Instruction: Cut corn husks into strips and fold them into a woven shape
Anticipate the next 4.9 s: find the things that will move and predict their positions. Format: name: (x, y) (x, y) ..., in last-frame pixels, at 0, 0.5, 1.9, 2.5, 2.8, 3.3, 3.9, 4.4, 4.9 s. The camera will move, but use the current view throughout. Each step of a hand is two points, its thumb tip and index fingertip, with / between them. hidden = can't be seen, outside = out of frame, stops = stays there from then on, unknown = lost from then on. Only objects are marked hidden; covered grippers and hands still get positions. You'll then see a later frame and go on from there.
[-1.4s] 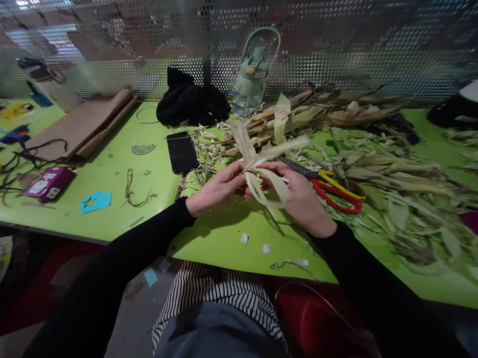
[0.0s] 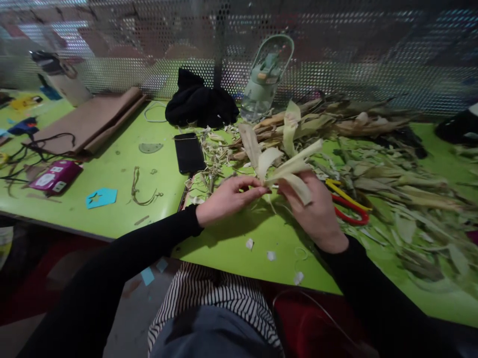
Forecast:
woven pale corn husk strips: (266, 182) (258, 182) (261, 178) (261, 184) (271, 202) (264, 211) (264, 193) stops
left hand: (268, 190)/(263, 197) (264, 191)/(261, 201) (255, 181)/(263, 190) (256, 184)/(255, 190) (269, 205)/(267, 209) (279, 214)/(278, 210) (268, 194)/(267, 192) (269, 194)/(260, 193) (267, 188)/(257, 188)
right hand: (272, 181)/(273, 178) (260, 192)/(265, 183) (268, 193)/(264, 191) (270, 185)/(272, 174) (267, 201)/(268, 198) (256, 190)/(257, 198) (274, 175)/(269, 178) (268, 183)/(269, 180) (268, 194)/(259, 195)

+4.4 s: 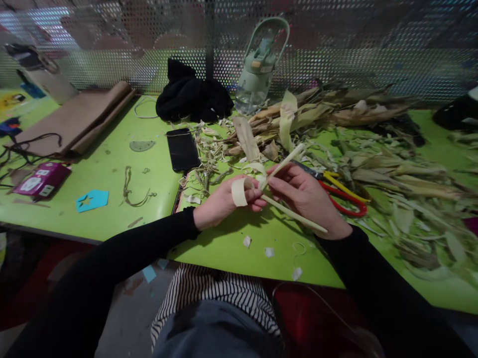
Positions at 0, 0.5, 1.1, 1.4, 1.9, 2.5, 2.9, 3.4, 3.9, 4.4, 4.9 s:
woven pale corn husk strips: (260, 187) (260, 189) (266, 204) (261, 200) (258, 192) (262, 193) (261, 188) (258, 181) (259, 177) (259, 183) (263, 184)
left hand: (266, 190)/(257, 188) (264, 184)/(254, 183) (276, 212)/(274, 204) (268, 193)/(265, 189) (267, 197)/(258, 193) (271, 196)/(262, 189) (266, 190)/(256, 185) (252, 183)/(252, 180) (260, 179)/(251, 181) (263, 188)/(243, 176) (267, 193)/(256, 184)
right hand: (266, 178)/(266, 175) (266, 189)/(256, 191) (257, 180)/(253, 188) (257, 178)/(251, 172) (257, 186)/(255, 187) (264, 175)/(266, 183) (263, 178)/(265, 178) (249, 193)/(262, 183) (252, 185)/(259, 188) (257, 182)/(260, 182) (259, 182)/(265, 184)

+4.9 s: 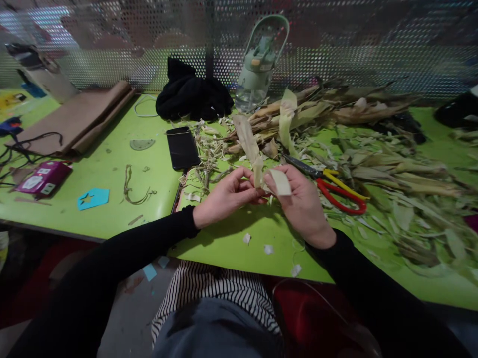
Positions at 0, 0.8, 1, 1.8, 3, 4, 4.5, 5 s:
woven pale corn husk strips: (263, 181) (256, 179) (250, 182) (255, 182) (257, 186) (250, 183) (255, 185) (263, 184)
left hand: (267, 190)/(256, 182) (257, 181)/(255, 176) (252, 176)/(254, 175) (260, 187)/(259, 176) (256, 177)/(256, 181) (248, 180)/(251, 178) (251, 184)/(253, 179) (254, 200)/(257, 189)
right hand: (259, 179)/(264, 181) (259, 179)/(264, 177) (250, 187)/(255, 184) (261, 177)/(260, 187) (265, 193)/(254, 186) (251, 194)/(247, 188) (262, 187)/(259, 185) (263, 180)/(267, 184)

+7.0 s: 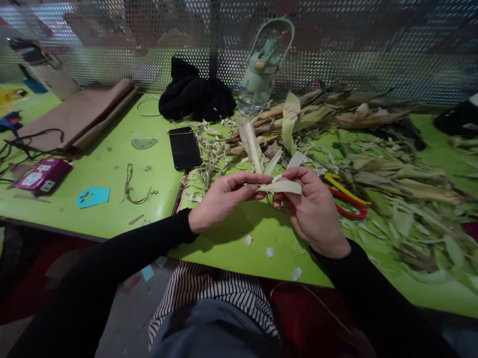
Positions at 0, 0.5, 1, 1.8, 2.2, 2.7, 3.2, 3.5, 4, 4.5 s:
woven pale corn husk strips: (270, 185) (264, 187) (261, 194) (261, 195) (262, 203) (266, 195) stops
left hand: (260, 185)/(271, 181) (259, 203)/(265, 202) (258, 203)/(261, 203) (272, 205)/(258, 182) (271, 210)/(264, 205) (260, 201)/(255, 191) (260, 195)/(263, 190) (259, 194)/(263, 191) (253, 194)/(267, 191) (261, 191)/(267, 190)
right hand: (276, 181)/(282, 179) (260, 196)/(263, 164) (256, 192)/(257, 176) (261, 196)/(261, 194) (263, 200)/(258, 200) (263, 190)/(266, 194) (271, 188)/(256, 186) (269, 191)/(269, 206) (271, 191)/(263, 193) (277, 190)/(280, 202)

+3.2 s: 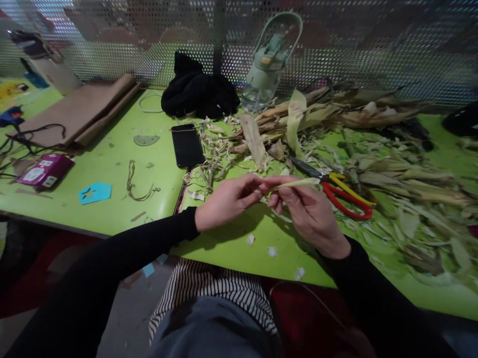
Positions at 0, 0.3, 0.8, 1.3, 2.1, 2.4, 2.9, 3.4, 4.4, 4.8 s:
woven pale corn husk strips: (272, 191) (269, 193) (267, 192) (270, 192) (270, 191) (270, 190) (269, 183) (267, 177) (273, 182) (280, 199)
left hand: (263, 194)/(267, 189) (263, 193)/(267, 190) (257, 193)/(271, 190) (265, 190)/(271, 189) (269, 195)/(264, 193) (271, 199)/(266, 197) (268, 190)/(259, 182) (267, 185)/(258, 175) (270, 180)/(260, 176) (273, 201)/(271, 199)
right hand: (276, 187)/(260, 185) (274, 190)/(273, 206) (275, 190)/(267, 191) (281, 189)/(285, 201) (269, 189)/(271, 186) (272, 189)/(274, 188) (280, 198)/(283, 191) (253, 193)/(262, 207) (302, 177)/(286, 198) (277, 185)/(276, 187)

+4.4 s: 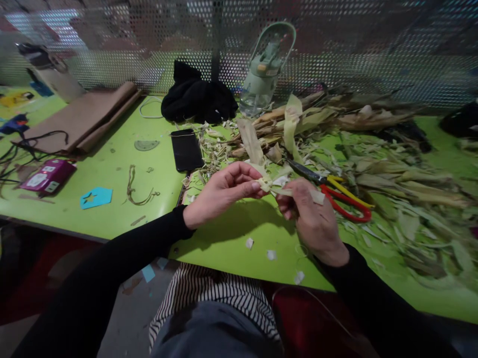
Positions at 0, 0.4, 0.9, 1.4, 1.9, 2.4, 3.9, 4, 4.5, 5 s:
woven pale corn husk strips: (269, 185) (277, 202) (279, 198) (271, 200) (276, 208) (271, 204) (262, 184) (262, 183) (263, 191) (259, 190)
left hand: (266, 183)/(257, 180) (270, 204)/(268, 202) (263, 202)/(262, 205) (272, 209)/(268, 207) (271, 211)/(266, 225) (269, 213)/(261, 233) (262, 186)/(272, 192) (267, 188)/(275, 196) (259, 189)/(262, 193) (270, 195)/(265, 192)
right hand: (296, 181)/(283, 201) (274, 188)/(273, 190) (280, 184)/(278, 188) (288, 178)/(272, 183) (307, 170)/(286, 173) (256, 203)/(256, 199) (245, 204)/(255, 219) (250, 203)/(255, 221) (245, 215)/(255, 237) (263, 193)/(260, 199)

